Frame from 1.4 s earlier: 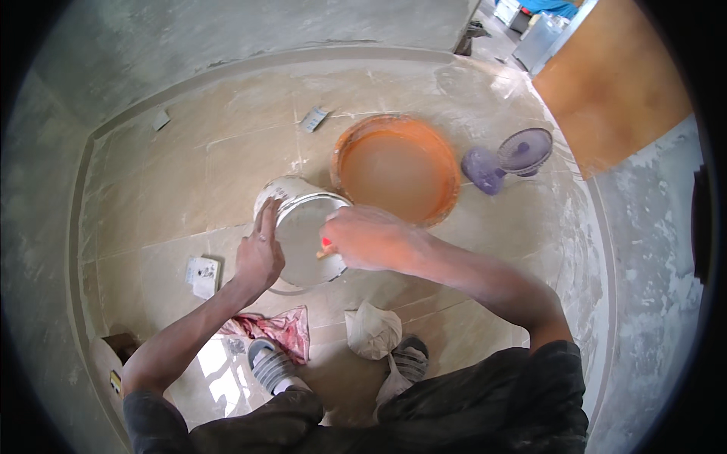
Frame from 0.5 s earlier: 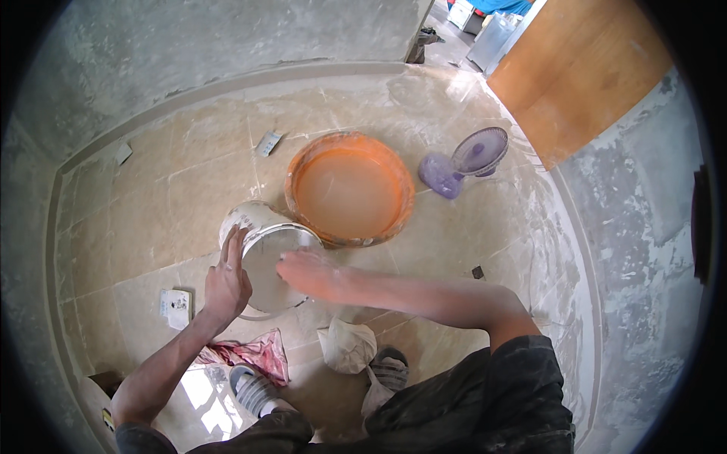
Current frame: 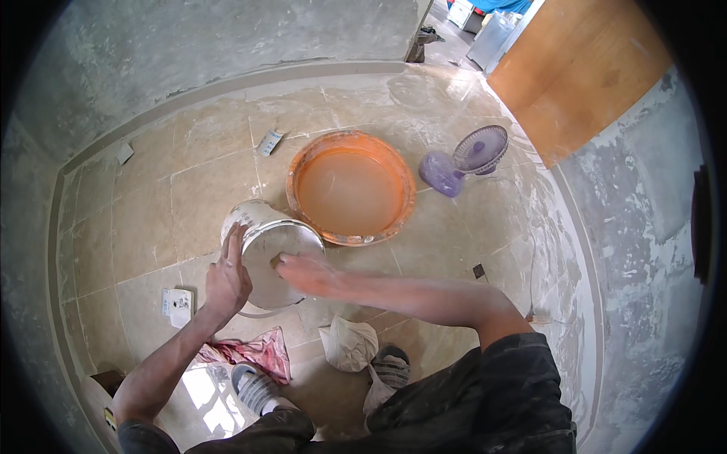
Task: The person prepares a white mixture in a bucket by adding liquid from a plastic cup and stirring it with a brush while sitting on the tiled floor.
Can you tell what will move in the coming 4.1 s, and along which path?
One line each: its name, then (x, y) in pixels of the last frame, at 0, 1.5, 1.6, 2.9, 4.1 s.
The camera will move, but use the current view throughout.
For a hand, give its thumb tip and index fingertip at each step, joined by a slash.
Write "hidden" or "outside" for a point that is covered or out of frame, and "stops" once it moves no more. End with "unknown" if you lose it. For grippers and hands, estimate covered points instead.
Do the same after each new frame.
wooden brush with red tip: (276, 262) (274, 267) (272, 267) (297, 273) (275, 255)
right hand: (292, 274)/(289, 270) (285, 261)/(287, 260) (283, 261)/(286, 261) (307, 261)/(307, 263) (299, 262)/(300, 264)

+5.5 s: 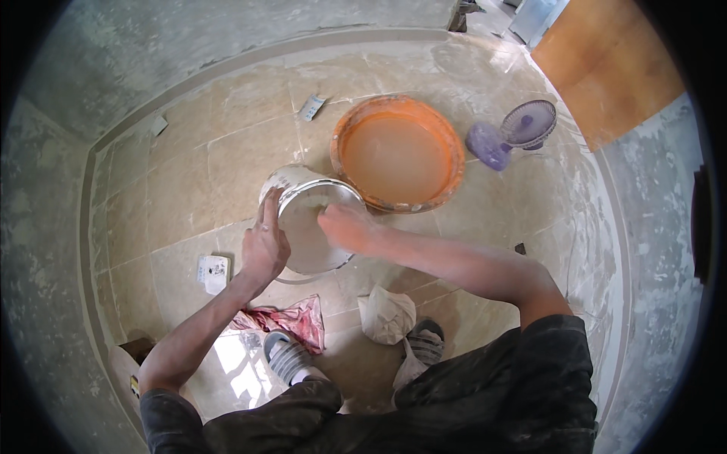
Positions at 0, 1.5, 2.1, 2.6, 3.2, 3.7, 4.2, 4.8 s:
wooden brush with red tip: (320, 211) (316, 209) (319, 231) (309, 233) (320, 210) (325, 210) (298, 210) (267, 213)
left hand: (276, 232)/(280, 187) (275, 234)/(279, 189) (276, 234)/(279, 191) (279, 235)/(282, 192) (278, 237)/(282, 191) (277, 236)/(280, 190) (300, 229)/(283, 184) (274, 209)/(270, 180)
right hand: (333, 229)/(332, 229) (328, 227)/(327, 229) (327, 244)/(329, 243) (330, 239)/(328, 238) (332, 229)/(327, 227) (337, 216)/(333, 203) (299, 214)/(296, 209) (312, 212)/(305, 206)

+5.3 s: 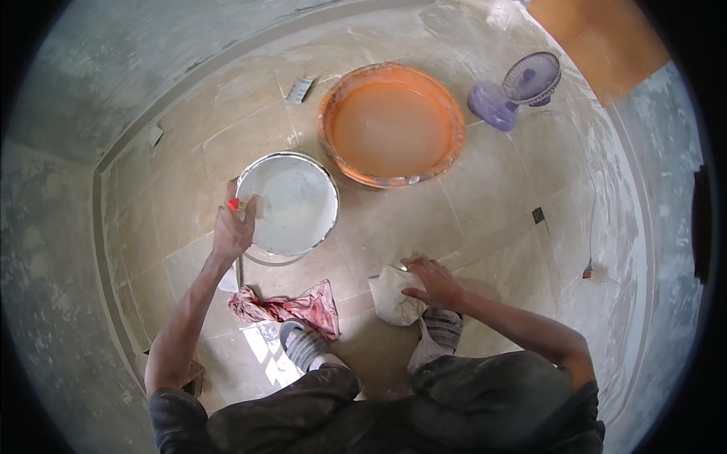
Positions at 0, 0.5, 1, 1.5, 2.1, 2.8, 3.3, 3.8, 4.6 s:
white paint bucket: (286, 205) (317, 215) (334, 232) (343, 235) stops
wooden brush with red tip: (244, 207) (274, 238) (332, 291) (336, 293) (340, 296) (339, 297) (340, 297) (341, 298) (326, 286)
left hand: (253, 198)/(246, 179) (277, 227)/(267, 193) (321, 276)/(320, 241) (333, 279)/(331, 241) (326, 277)/(337, 243) (324, 278)/(337, 244) (325, 278)/(337, 243) (329, 277)/(337, 244) (320, 273)/(323, 236)
right hand: (405, 291)/(408, 264) (384, 285)/(387, 272) (362, 308)/(365, 300) (357, 293)/(362, 284) (341, 296)/(352, 281) (342, 288)/(351, 279) (344, 283)/(356, 276) (346, 279)/(356, 276) (356, 282)/(364, 276)

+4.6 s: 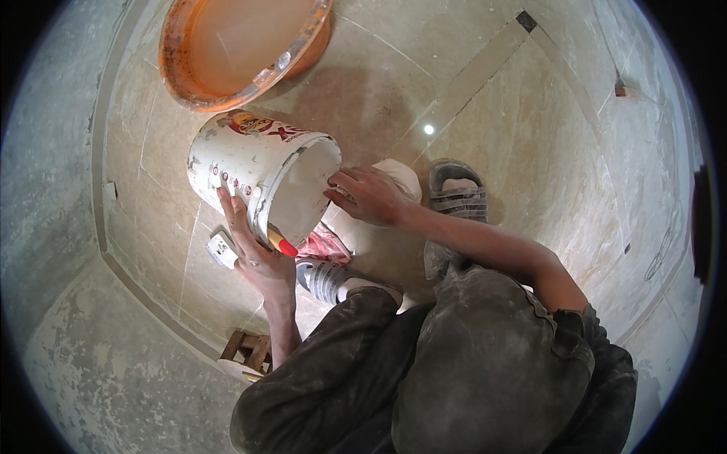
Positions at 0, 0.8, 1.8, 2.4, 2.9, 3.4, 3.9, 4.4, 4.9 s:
white paint bucket: (264, 176) (261, 180) (260, 179) (257, 185) (256, 182) (262, 189) (247, 197) (244, 196) (243, 193)
wooden brush with red tip: (277, 238) (259, 238) (263, 236) (242, 238) (240, 234) (226, 228) (241, 228) (219, 229) (218, 230)
white plastic bag of powder: (387, 187) (389, 187) (390, 187) (390, 186) (391, 187) (350, 219) (350, 219) (350, 219) (390, 188)
left hand: (271, 222)/(233, 195) (252, 220)/(222, 197) (256, 219)/(220, 195) (240, 221)/(208, 204) (239, 217)/(206, 199) (230, 228)/(198, 207) (246, 228)/(198, 204) (222, 228)/(194, 219) (220, 227)/(197, 221)
right hand: (329, 198)/(336, 185) (327, 201)/(329, 188) (324, 194)/(325, 189) (323, 195)/(325, 191) (320, 192)/(322, 188) (300, 184)/(303, 171) (280, 203)/(274, 186) (260, 206)/(253, 186) (349, 174)/(344, 155)

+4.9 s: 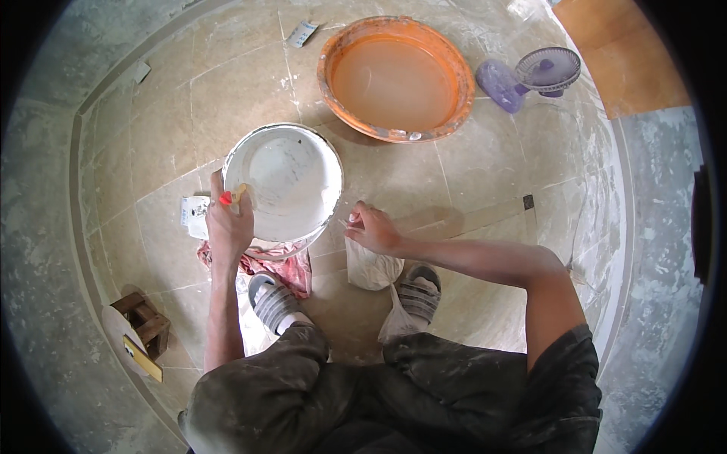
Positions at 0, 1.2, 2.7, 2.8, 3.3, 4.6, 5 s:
white paint bucket: (283, 185) (281, 189) (290, 191) (292, 190) (314, 191) (323, 189) (321, 191)
wooden brush with red tip: (236, 194) (235, 197) (242, 198) (243, 197) (270, 209) (345, 198) (364, 206)
left hand: (242, 194)/(225, 171) (241, 195)/(228, 174) (247, 197)/(234, 174) (248, 197)/(235, 173) (271, 206)/(260, 162) (300, 219)/(297, 172) (288, 219)/(287, 168)
right hand: (348, 233)/(354, 217) (381, 264)/(379, 247) (363, 241)/(353, 226) (356, 233)/(347, 218) (291, 198)/(288, 184) (334, 223)/(339, 200) (356, 213)/(364, 212)

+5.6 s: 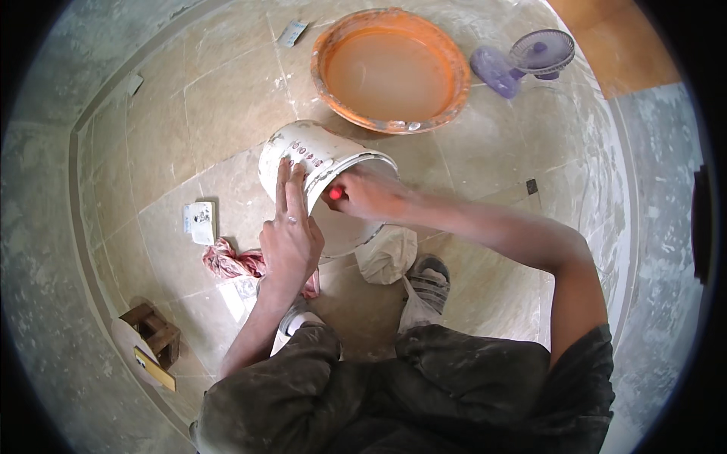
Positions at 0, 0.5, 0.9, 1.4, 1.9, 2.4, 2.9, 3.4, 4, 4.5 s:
wooden brush with red tip: (334, 195) (335, 194) (334, 197) (357, 200) (352, 200) (326, 198) (380, 199) (358, 200) (368, 225) (359, 216)
left hand: (296, 220)/(297, 167) (296, 214)/(296, 163) (297, 215)/(300, 163) (303, 213)/(305, 160) (297, 219)/(302, 165) (293, 214)/(296, 164) (278, 210)/(278, 157) (285, 214)/(287, 159) (282, 215)/(279, 160) (289, 214)/(291, 160)
right hand: (333, 203)/(337, 194) (338, 202)/(341, 195) (333, 204)/(335, 195) (354, 204)/(361, 199) (355, 208)/(364, 203) (325, 200)/(328, 196) (377, 206)/(377, 201) (354, 210)/(354, 208) (369, 229)/(370, 230) (365, 220)/(364, 216)

